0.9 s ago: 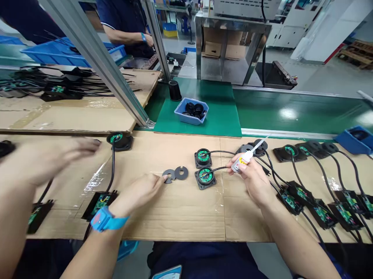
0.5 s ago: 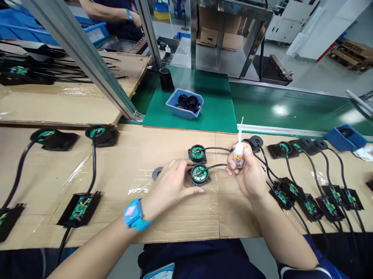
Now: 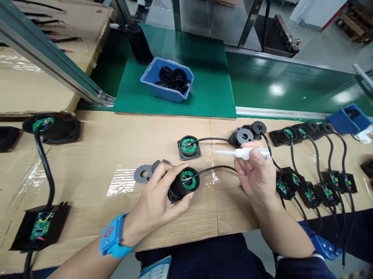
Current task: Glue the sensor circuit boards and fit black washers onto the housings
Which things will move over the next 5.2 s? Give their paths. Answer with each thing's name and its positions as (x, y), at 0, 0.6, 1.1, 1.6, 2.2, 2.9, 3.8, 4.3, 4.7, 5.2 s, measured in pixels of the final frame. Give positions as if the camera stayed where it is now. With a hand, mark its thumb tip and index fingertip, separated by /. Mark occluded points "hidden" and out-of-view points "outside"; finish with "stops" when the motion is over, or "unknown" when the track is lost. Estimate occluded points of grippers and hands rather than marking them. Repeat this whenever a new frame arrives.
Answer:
white glue bottle: (252, 153) (245, 171) (236, 172) (235, 173) (234, 173) (235, 173) (238, 166) (228, 169) (228, 170) (236, 165)
black sensor housing with cable: (184, 184) (190, 192) (191, 194) (192, 193) (192, 194) (190, 196) (195, 198) (200, 201) stops
left hand: (188, 188)/(189, 165) (190, 195)/(193, 177) (189, 196)/(196, 179) (190, 197)/(199, 178) (190, 196)/(199, 178) (193, 199)/(197, 178) (197, 212)/(204, 181) (198, 217)/(205, 184) (198, 216)/(205, 185) (199, 212)/(208, 186)
right hand: (254, 147)/(246, 149) (239, 166)/(236, 171) (219, 174)/(232, 179) (216, 176)/(229, 181) (215, 177)/(227, 181) (211, 178)/(231, 181) (230, 161)/(235, 171) (205, 177)/(226, 178) (206, 177)/(226, 178) (222, 163)/(231, 170)

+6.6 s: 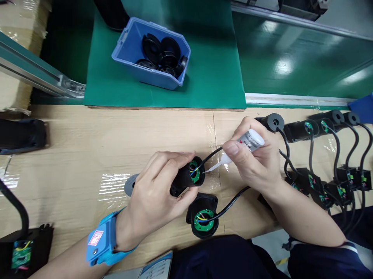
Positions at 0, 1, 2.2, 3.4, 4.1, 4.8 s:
white glue bottle: (244, 146) (247, 149) (263, 145) (234, 149) (239, 83) (208, 85)
black sensor housing with cable: (189, 174) (189, 178) (193, 174) (204, 180) (199, 170) (199, 170)
black notched washer: hidden hidden hidden hidden (152, 182) (158, 215)
left hand: (191, 181)/(199, 155) (199, 187)/(195, 162) (202, 184)/(202, 158) (207, 194)/(205, 163) (135, 197)/(129, 188) (164, 226)/(163, 190)
right hand: (216, 145)/(240, 155) (214, 152)/(234, 154) (259, 135)/(254, 149) (208, 156)/(236, 159) (233, 69)/(233, 73) (232, 125)/(233, 111)

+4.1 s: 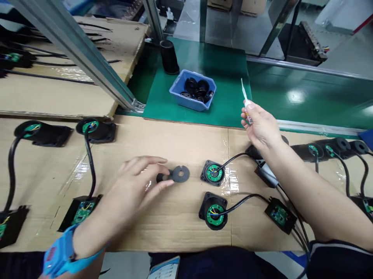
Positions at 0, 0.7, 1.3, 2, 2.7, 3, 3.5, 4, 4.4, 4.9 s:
white glue bottle: (249, 111) (226, 110) stops
black notched washer: (180, 174) (185, 194) (215, 202) (225, 217) (224, 214) (223, 212) (217, 210) stops
left hand: (172, 179)/(166, 174) (189, 204)/(192, 176) (219, 219)/(213, 185) (216, 232)/(231, 209) (218, 230)/(231, 209) (216, 228)/(232, 209) (209, 213)/(221, 203) (219, 209)/(222, 184) (226, 205)/(224, 196) (225, 206)/(224, 198)
right hand: (245, 103)/(245, 104) (242, 137)/(244, 128) (238, 216)/(240, 215) (238, 216)/(240, 215) (238, 220)/(241, 217) (229, 249)/(228, 223) (228, 229)/(225, 217) (229, 232)/(225, 220) (226, 238)/(225, 225) (230, 241)/(236, 237)

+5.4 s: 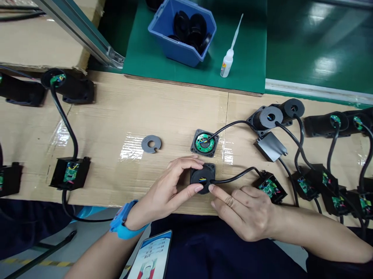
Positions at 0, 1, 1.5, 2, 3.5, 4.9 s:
black sensor housing with cable: (205, 143) (205, 143) (195, 147) stops
black notched washer: (152, 144) (216, 117) (193, 125) (195, 128) (192, 143) (193, 148)
left hand: (199, 186)/(205, 170) (211, 122)/(220, 107) (186, 130)/(198, 114) (191, 136)/(201, 118) (201, 152)/(195, 130) (187, 148)/(201, 138)
right hand: (215, 208)/(220, 206) (216, 211)/(222, 210) (213, 208)/(219, 210) (211, 207)/(217, 209) (215, 200)/(217, 208) (203, 158)/(203, 152)

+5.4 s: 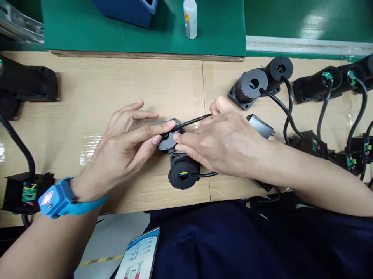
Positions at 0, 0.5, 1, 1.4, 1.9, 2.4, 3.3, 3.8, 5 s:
black sensor housing with cable: (168, 136) (168, 137) (164, 133) (163, 131) (163, 128) (172, 135) (166, 134) (165, 130) (170, 130)
black notched washer: (166, 137) (166, 137) (164, 136) (163, 135) (162, 130) (169, 137) (164, 135) (164, 133) (168, 133)
left hand: (161, 138)/(174, 125) (159, 135)/(172, 123) (154, 134)/(160, 129) (154, 137)/(167, 137) (161, 136)/(177, 134) (161, 137)/(179, 136) (156, 137)/(181, 135) (149, 132)/(176, 140) (160, 144)/(176, 137)
right hand: (176, 140)/(189, 141) (180, 144)/(187, 141) (178, 148)/(183, 140) (180, 161)/(174, 145) (194, 208)/(195, 194) (196, 200)/(196, 182) (255, 79)/(239, 106) (195, 200)/(194, 184) (193, 202)/(195, 183)

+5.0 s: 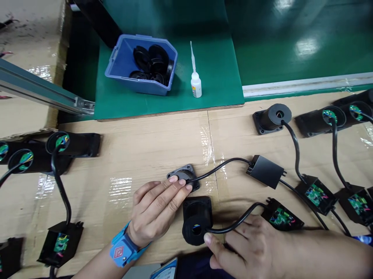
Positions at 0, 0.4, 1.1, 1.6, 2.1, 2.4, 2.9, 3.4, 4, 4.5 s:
black sensor housing with cable: (197, 219) (197, 219) (198, 249) (191, 246) (176, 245) (185, 250) (178, 238) (180, 245) (185, 253) (190, 259)
black sensor housing with cable: (183, 180) (182, 185) (199, 228) (210, 242) (210, 274) (207, 249) (208, 259) (209, 259) (211, 260) (203, 247)
black notched washer: (196, 229) (196, 229) (194, 269) hidden hidden hidden hidden hidden hidden hidden
black notched washer: (181, 184) (179, 187) (197, 206) (213, 212) (210, 233) (206, 216) (204, 221) (205, 220) (207, 222) (200, 216)
left hand: (174, 194)/(188, 188) (188, 193)/(185, 185) (210, 235)/(191, 177) outside/(203, 204) outside/(196, 249) (200, 234)/(198, 241) (208, 254)/(183, 262) (208, 249)/(185, 278) (205, 257)/outside (193, 244)/outside
right hand: (208, 265)/(209, 238) (210, 261)/(208, 238) (215, 241)/(219, 197) (216, 260)/(223, 218) outside/(229, 238) (214, 252)/(213, 227) (210, 268)/(206, 235) (211, 278)/(209, 235) (209, 266)/(216, 230) (211, 243)/(226, 222)

